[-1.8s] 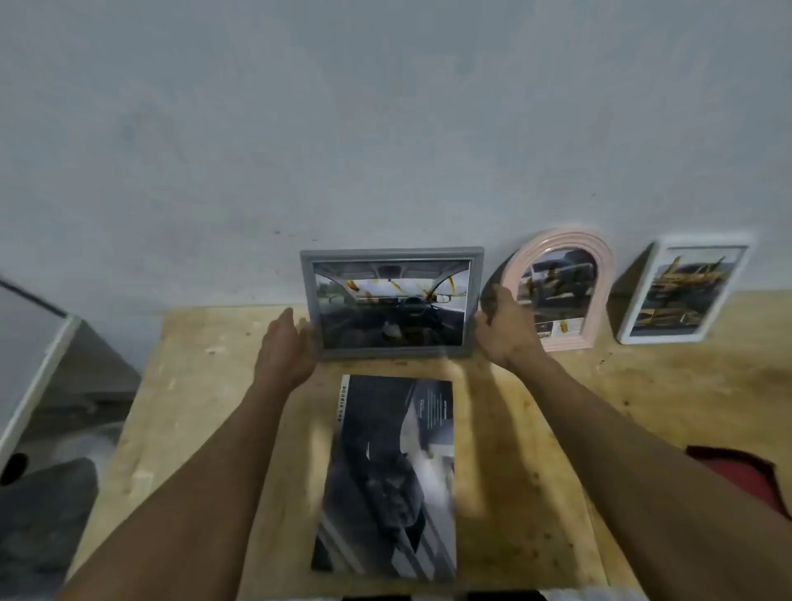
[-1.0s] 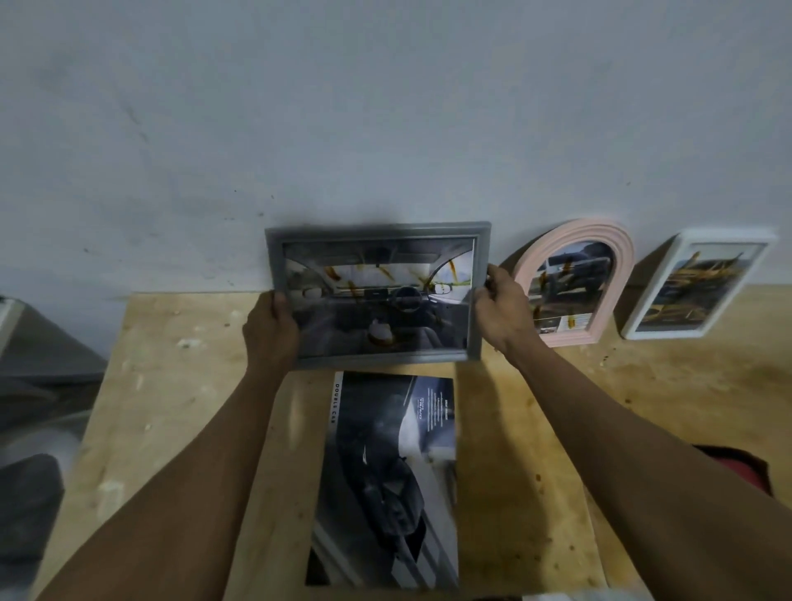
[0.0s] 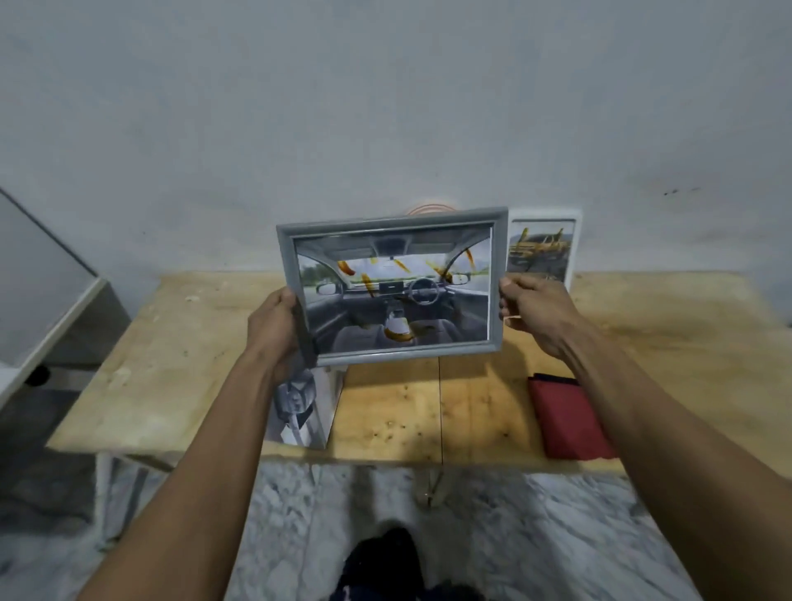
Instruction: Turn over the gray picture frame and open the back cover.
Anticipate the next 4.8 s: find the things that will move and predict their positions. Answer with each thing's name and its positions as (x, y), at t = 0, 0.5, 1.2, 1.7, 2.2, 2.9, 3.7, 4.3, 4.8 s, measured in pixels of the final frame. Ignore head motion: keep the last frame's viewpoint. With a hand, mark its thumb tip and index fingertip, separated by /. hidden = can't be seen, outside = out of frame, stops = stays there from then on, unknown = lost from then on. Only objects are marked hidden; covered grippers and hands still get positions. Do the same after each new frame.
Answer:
gray picture frame: (396, 288) (423, 339) (434, 390) (435, 390) (432, 391) (435, 393) stops
brown spotted backing board: hidden (423, 321) (434, 390) (435, 389) (433, 390) (436, 389) (448, 392) (463, 390) (473, 390)
car interior picture with advert on reverse: (396, 289) hidden hidden hidden hidden hidden (401, 334) stops
left hand: (293, 295)/(310, 300) (334, 316)/(335, 317) (363, 400)/(361, 394) (380, 406)/(363, 396) (405, 422)/(383, 373) (407, 426)/(378, 372) (416, 420)/(371, 369) (401, 454)/(369, 370) (401, 454)/(377, 370)
right hand: (504, 281)/(492, 285) (512, 324)/(511, 326) (506, 393)/(506, 387) (507, 405)/(506, 407) (503, 394)/(517, 399) (494, 402)/(506, 405) (506, 402)/(523, 409) (520, 402)/(526, 410) (535, 396)/(537, 402)

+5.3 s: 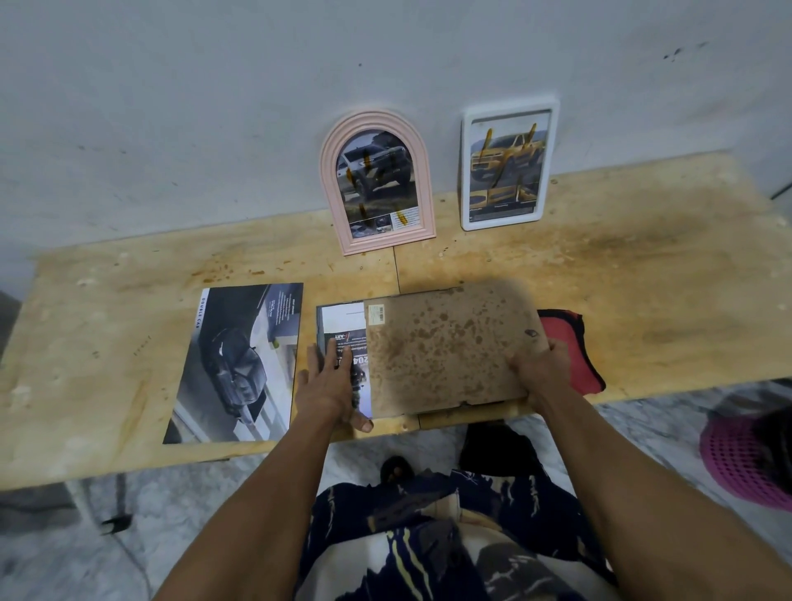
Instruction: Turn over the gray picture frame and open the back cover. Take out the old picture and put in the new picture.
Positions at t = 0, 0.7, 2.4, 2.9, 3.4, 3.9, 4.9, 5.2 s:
brown spotted backing board: (455, 348) (455, 357) (553, 284) (557, 284) (567, 275) stops
car interior picture with advert on reverse: (346, 336) (346, 336) (346, 336) (346, 336) (346, 336) (346, 336) (380, 336) (374, 337)
left hand: (370, 427)/(343, 344) (353, 417)/(345, 348) (526, 283)/(531, 280) (532, 271)/(505, 271) (389, 334)/(374, 333) (357, 360)/(331, 357) (323, 353)/(323, 347) (317, 341)/(315, 348)
right hand: (513, 357)/(535, 344) (535, 356)/(544, 347) (637, 272)/(658, 265) (615, 267)/(649, 255) (491, 298)/(504, 292) (446, 347)/(458, 332) (439, 355)/(461, 333) (437, 347)/(463, 332)

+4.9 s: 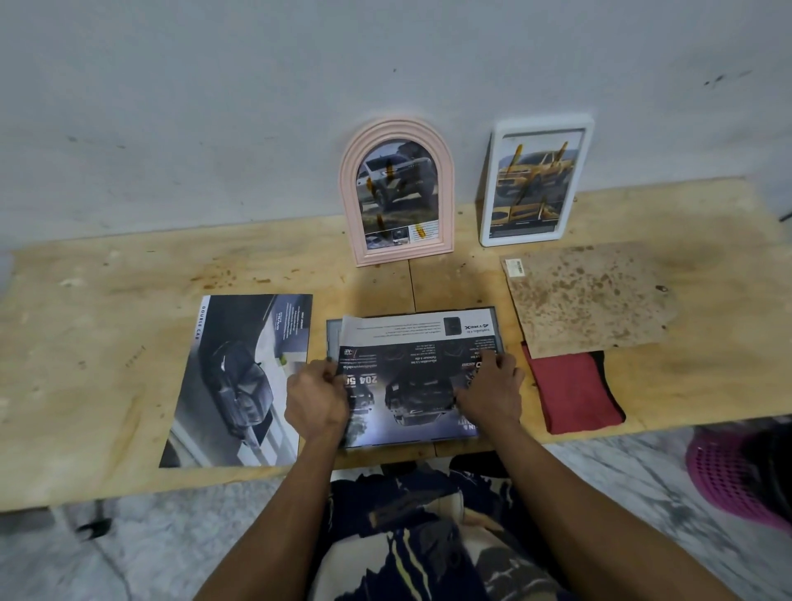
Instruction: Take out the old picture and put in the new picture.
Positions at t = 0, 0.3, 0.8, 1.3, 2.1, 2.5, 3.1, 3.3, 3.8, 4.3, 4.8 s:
car interior picture with advert on reverse: (416, 377) (413, 376) (402, 368) (378, 453) (164, 405) (70, 416) (84, 401) stops
dark Hilux pickup truck picture: (241, 379) (241, 379) (241, 379) (241, 379) (241, 379) (241, 379) (241, 379) (241, 379) (241, 379) (219, 379) (213, 386)
left hand: (336, 376)/(336, 370) (331, 364)/(329, 372) (309, 366)/(314, 374) (306, 488)/(305, 483) (94, 473)/(85, 464) outside (20, 433)/(5, 430) (21, 434)/(6, 429) (22, 421)/(5, 417) (170, 403)/(169, 392) (176, 416)/(157, 417)
right hand: (458, 381)/(480, 358) (457, 373)/(483, 357) (474, 357)/(497, 350) (452, 391)/(456, 395) (211, 393)/(230, 359) (115, 401)/(123, 375) (127, 391)/(138, 377) (124, 393)/(141, 372) (131, 390)/(153, 366) (235, 381)/(279, 368) (262, 366)/(283, 353)

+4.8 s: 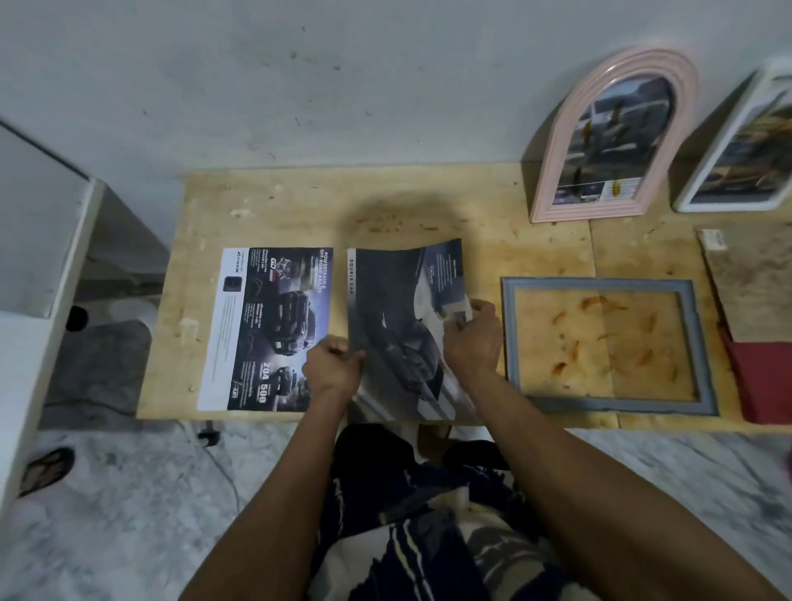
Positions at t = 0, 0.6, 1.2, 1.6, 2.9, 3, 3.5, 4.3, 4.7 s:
dark Hilux pickup truck picture: (410, 332) (424, 322) (503, 385) (604, 389) (600, 345) (598, 344) (594, 343) (600, 344) (600, 345)
left hand: (363, 356)/(352, 355) (348, 362)/(334, 373) (460, 444)/(434, 408) (545, 425)/(533, 379) (558, 375)/(526, 347) (548, 375)/(526, 361) (560, 386)/(528, 344) (586, 372)/(544, 328) (733, 314)/(690, 276)
right hand: (454, 317)/(470, 306) (495, 318)/(491, 308) (595, 410)/(600, 395) (714, 409)/(722, 410) (707, 369)/(695, 348) (702, 368)/(690, 352) (666, 370)/(671, 330) (688, 367)/(704, 325) outside

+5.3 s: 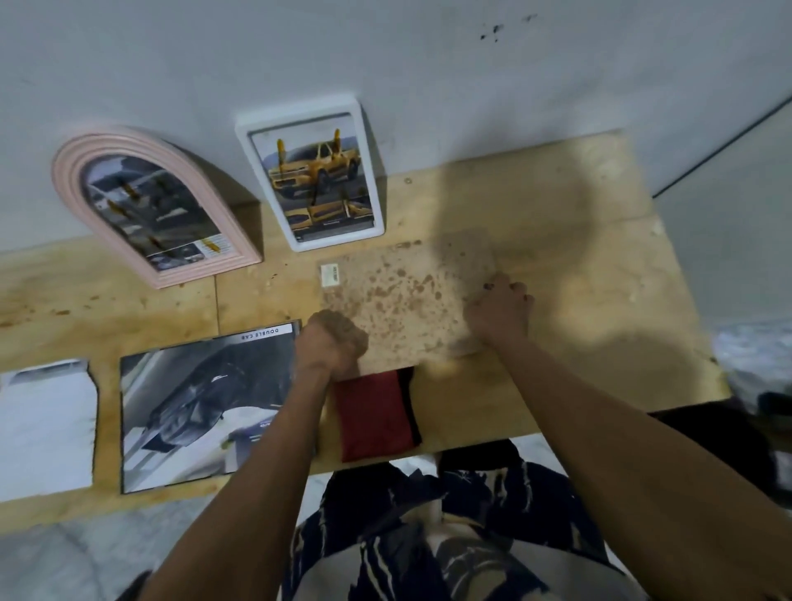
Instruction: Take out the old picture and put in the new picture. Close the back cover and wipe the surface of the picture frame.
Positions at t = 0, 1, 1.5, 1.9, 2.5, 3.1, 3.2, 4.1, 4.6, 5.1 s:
brown spotted backing board: (412, 304) (241, 388) (265, 391) (273, 389) (257, 395) (231, 400) (231, 399) (227, 401) stops
left hand: (356, 344)/(348, 347) (163, 421)/(119, 433) (122, 439)/(116, 431) (127, 445)/(121, 437) (128, 448)/(118, 442) (104, 452)/(121, 440) (107, 447)/(121, 442) (195, 443)/(153, 384) (191, 452)/(151, 384) (185, 473)/(133, 404)
right hand: (473, 304)/(492, 286) (262, 371)/(322, 345) (279, 390)/(330, 354) (289, 385)/(339, 349) (272, 391)/(321, 360) (241, 393)/(296, 365) (240, 393)/(297, 365) (227, 422)/(248, 345) (264, 448)/(254, 373) (261, 449)/(260, 392)

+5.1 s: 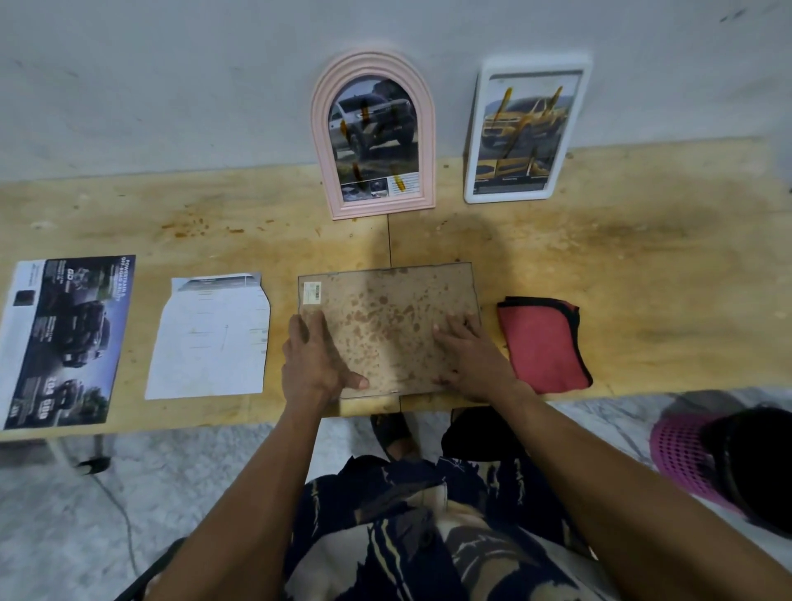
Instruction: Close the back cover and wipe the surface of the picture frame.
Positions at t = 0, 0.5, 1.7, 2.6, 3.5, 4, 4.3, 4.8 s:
gray picture frame: (390, 330) (390, 331) (391, 265) (385, 308) (392, 324) stops
dark Hilux pickup truck picture: hidden hidden (386, 270) (385, 308) (392, 324) stops
red cloth with black trim: (543, 343) (543, 343) (543, 343) (543, 343) (543, 343) (543, 342) (540, 333) (513, 309)
left hand: (371, 385)/(321, 315) (352, 383)/(304, 361) (245, 233)/(253, 222) (298, 320)/(293, 312) (322, 346)/(318, 331) (332, 343)/(305, 329) (328, 346)/(302, 330) (308, 334)/(295, 322)
right hand: (437, 374)/(436, 322) (455, 368)/(456, 329) (509, 176)/(497, 217) (491, 300)/(485, 290) (480, 326)/(476, 317) (505, 337)/(539, 309) (514, 332)/(540, 311) (530, 290)/(527, 295)

